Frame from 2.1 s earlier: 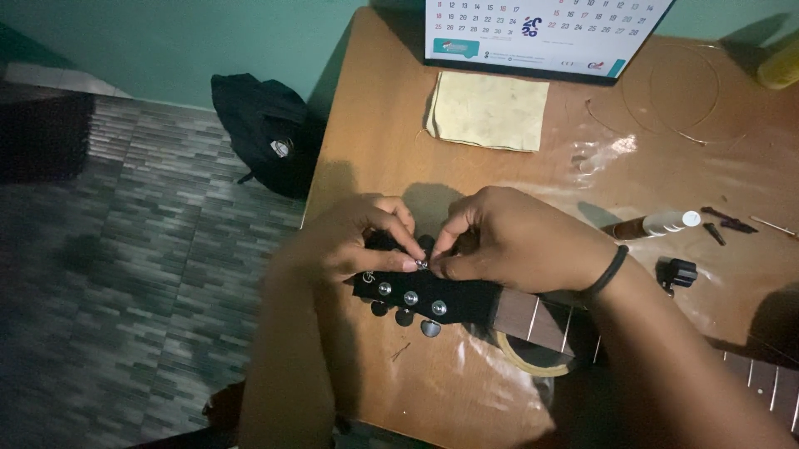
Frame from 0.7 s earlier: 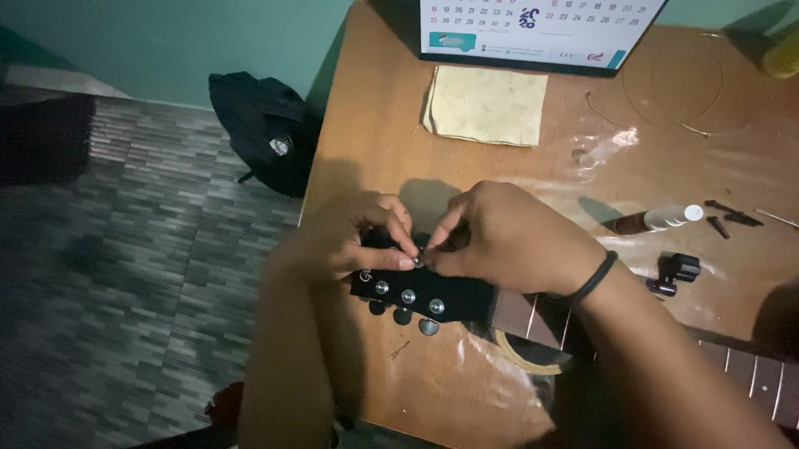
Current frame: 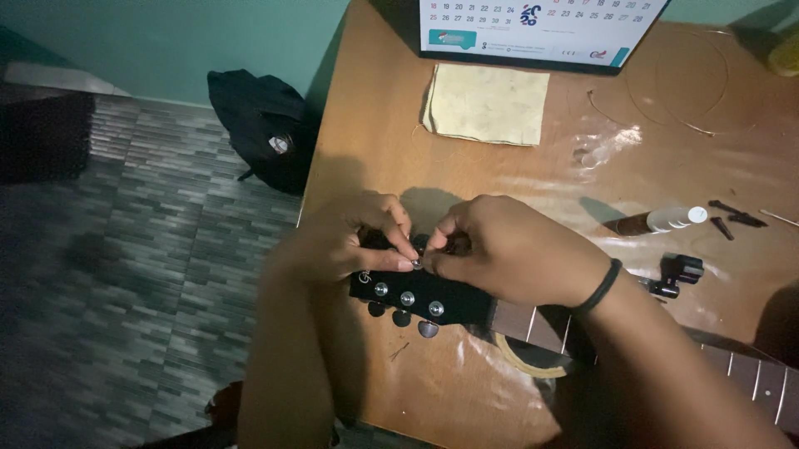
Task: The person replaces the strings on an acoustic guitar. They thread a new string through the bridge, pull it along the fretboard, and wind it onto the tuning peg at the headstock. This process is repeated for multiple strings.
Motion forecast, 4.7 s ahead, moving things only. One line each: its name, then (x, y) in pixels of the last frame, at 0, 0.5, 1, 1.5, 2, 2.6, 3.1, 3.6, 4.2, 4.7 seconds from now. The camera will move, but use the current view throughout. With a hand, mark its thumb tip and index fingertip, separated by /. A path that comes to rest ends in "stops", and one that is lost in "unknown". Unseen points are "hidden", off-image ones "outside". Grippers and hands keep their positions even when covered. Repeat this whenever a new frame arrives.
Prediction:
left hand: (412, 270)/(412, 261) (410, 269)/(410, 260) (411, 269)/(412, 260) (407, 268)/(410, 260) (410, 270)/(411, 261) (411, 269)/(412, 262) (404, 231)/(409, 246) (429, 232)/(419, 250) (431, 232)/(435, 248) (428, 237)/(448, 233)

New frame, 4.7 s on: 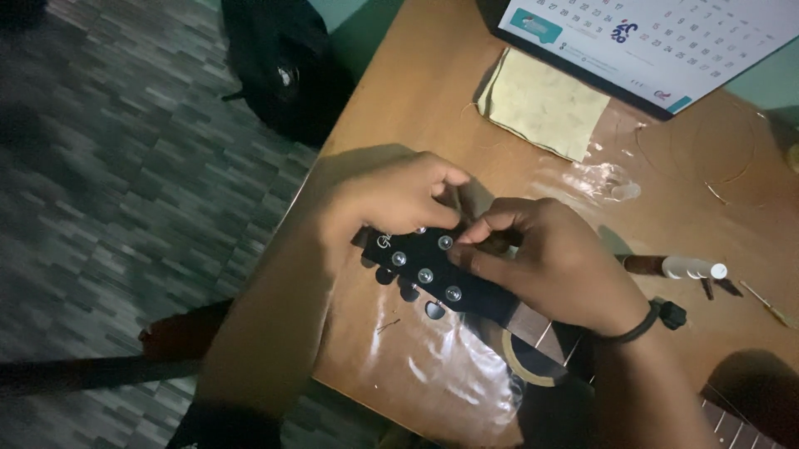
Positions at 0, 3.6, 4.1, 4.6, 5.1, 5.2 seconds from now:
thin steel guitar string: (454, 244) hidden (465, 242) (452, 262) (457, 273) (451, 272)
left hand: (456, 221)/(474, 222) (469, 211)/(466, 194) (455, 243)/(464, 245) (447, 267)/(454, 260) (445, 267)/(455, 254) (444, 253)/(458, 242)

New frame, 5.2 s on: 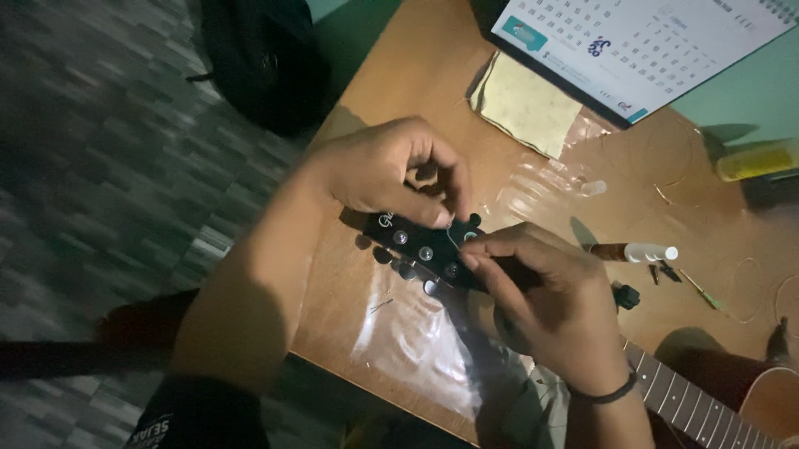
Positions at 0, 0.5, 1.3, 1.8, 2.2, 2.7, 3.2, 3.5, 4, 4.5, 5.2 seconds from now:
thin steel guitar string: (454, 243) (454, 230) (453, 222) (457, 227) (450, 224) (449, 223) (449, 222) (448, 225) (449, 223) (450, 224) (457, 234)
left hand: (452, 224)/(462, 216) (465, 170)/(456, 172) (442, 219)/(450, 210) (448, 213)/(443, 212) (447, 201)/(440, 197) (452, 215)/(431, 210) (451, 211)/(432, 210) (453, 212)/(437, 203) (455, 212)/(443, 202) (463, 219)/(445, 210) (451, 205)/(438, 206)
right hand: (473, 263)/(470, 253) (474, 245)/(468, 239) (461, 233)/(461, 226) (467, 243)/(470, 233) (458, 236)/(460, 227) (452, 235)/(457, 234) (461, 248)/(448, 226) (463, 248)/(448, 225) (474, 263)/(451, 225) (476, 253)/(454, 225) (464, 248)/(467, 242)

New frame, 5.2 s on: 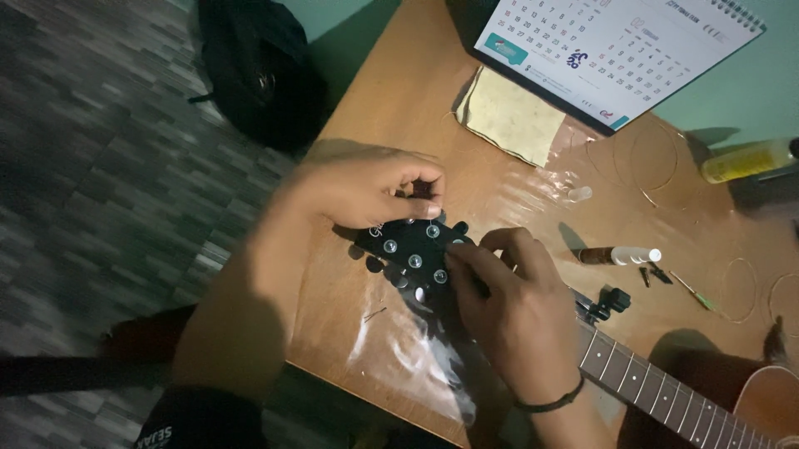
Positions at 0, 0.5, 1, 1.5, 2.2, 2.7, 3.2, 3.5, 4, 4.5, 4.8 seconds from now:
thin steel guitar string: (444, 242) (441, 233) (437, 233) (486, 265) stops
left hand: (439, 215)/(426, 215) (439, 222)/(426, 218) (423, 228)/(418, 224) (428, 229)/(412, 219) (427, 227)/(411, 220) stops
right hand: (452, 256)/(454, 250) (449, 240)/(449, 233) (446, 246)/(447, 234) (530, 311)/(541, 285) (520, 255)/(525, 244) (451, 211)/(436, 204) (441, 214)/(432, 221) (429, 206)/(421, 214) (455, 198)/(434, 218) (458, 177)/(438, 217) (464, 166)/(442, 224)

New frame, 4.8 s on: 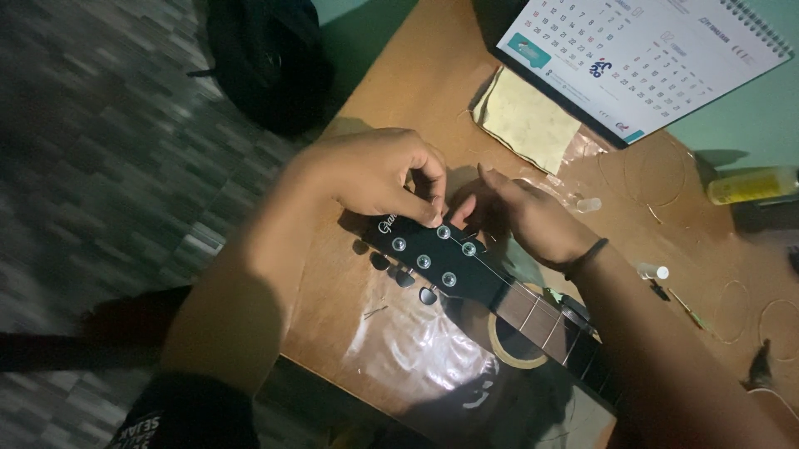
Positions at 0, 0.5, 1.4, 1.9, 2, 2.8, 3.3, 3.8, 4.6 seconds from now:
right hand: (481, 164)/(451, 222) (477, 175)/(441, 216) (467, 188)/(452, 224) (451, 211)/(437, 212) (458, 210)/(440, 208) (446, 217)/(436, 212) (449, 225)/(439, 212) (445, 211)/(436, 213) (443, 213)/(435, 216)

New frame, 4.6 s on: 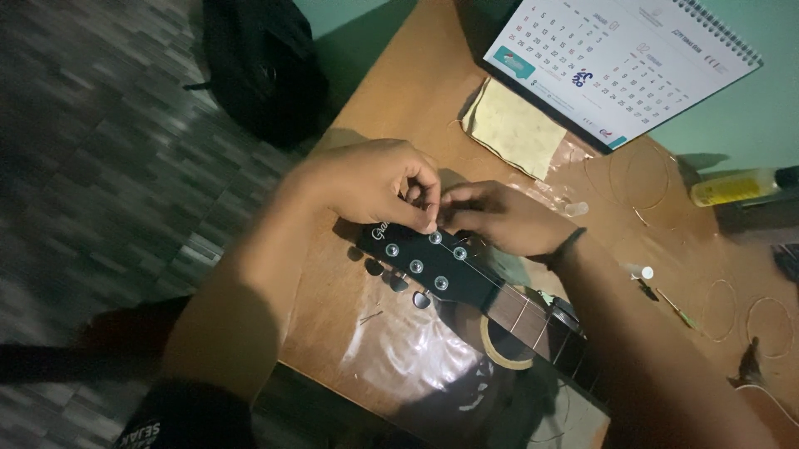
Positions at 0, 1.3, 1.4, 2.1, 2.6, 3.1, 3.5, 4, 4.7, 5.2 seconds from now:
right hand: (436, 219)/(428, 222) (424, 204)/(438, 225) (422, 202)/(439, 223) (431, 198)/(444, 223) (446, 209)/(455, 230) (440, 217)/(431, 220) (437, 223)/(449, 239) (442, 209)/(453, 231) (441, 220)/(450, 234) (428, 218)/(440, 232)

